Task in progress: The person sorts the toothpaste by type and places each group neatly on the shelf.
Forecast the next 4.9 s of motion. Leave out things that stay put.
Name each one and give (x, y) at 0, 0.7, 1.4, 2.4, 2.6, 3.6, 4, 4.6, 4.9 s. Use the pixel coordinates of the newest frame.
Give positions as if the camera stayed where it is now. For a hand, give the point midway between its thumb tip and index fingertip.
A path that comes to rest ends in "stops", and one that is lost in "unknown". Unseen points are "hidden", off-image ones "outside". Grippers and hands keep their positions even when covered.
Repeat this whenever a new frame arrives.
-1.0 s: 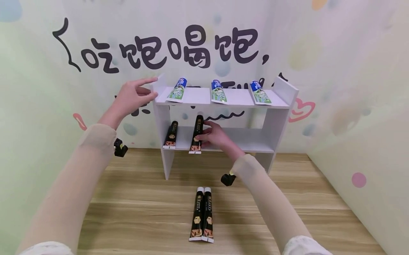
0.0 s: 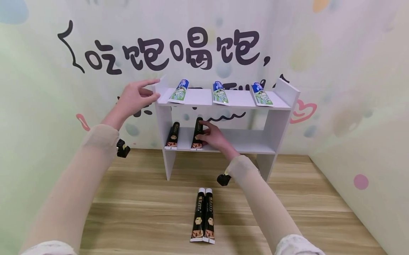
right hand: (197, 129) (197, 135) (194, 138) (195, 139) (196, 137) (204, 179) (208, 193) (208, 203) (206, 203)

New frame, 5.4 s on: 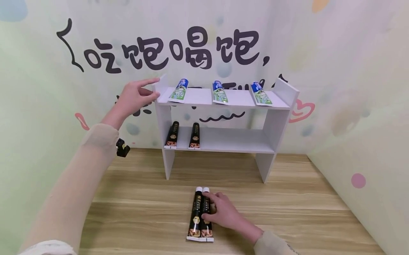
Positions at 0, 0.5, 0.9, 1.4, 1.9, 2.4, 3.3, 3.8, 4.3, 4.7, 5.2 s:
black toothpaste tube: (206, 215) (208, 215) (216, 210) (214, 210) (215, 208) (215, 198) (220, 163) (221, 144) (221, 135) stops
right hand: (201, 204) (203, 205) (210, 200) (208, 203) (209, 199) (212, 189) (218, 155) (220, 135) (222, 128) (224, 127) (220, 128)

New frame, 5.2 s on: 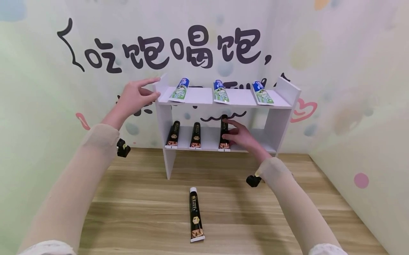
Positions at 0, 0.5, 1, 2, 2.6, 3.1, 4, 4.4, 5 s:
right hand: (222, 128) (220, 130) (221, 132) (222, 136) (222, 136) (223, 133) (202, 172) (196, 189) (193, 203)

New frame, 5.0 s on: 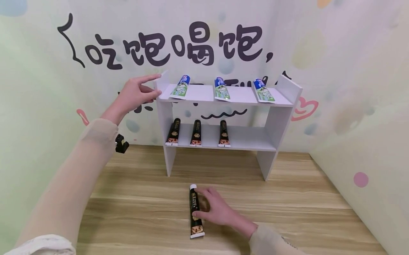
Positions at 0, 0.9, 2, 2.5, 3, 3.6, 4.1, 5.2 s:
black toothpaste tube: (195, 211) (195, 211) (199, 207) (206, 201) (217, 179) (239, 148) (249, 133) (251, 131)
right hand: (193, 200) (191, 207) (195, 200) (205, 195) (217, 175) (239, 146) (248, 129) (250, 127)

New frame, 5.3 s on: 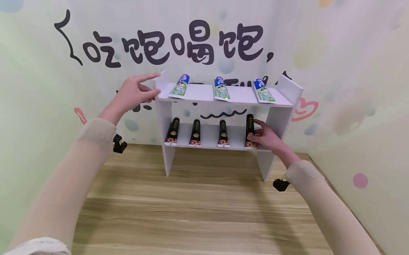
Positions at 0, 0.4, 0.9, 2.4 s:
right hand: (249, 128) (247, 131) (244, 135) unknown

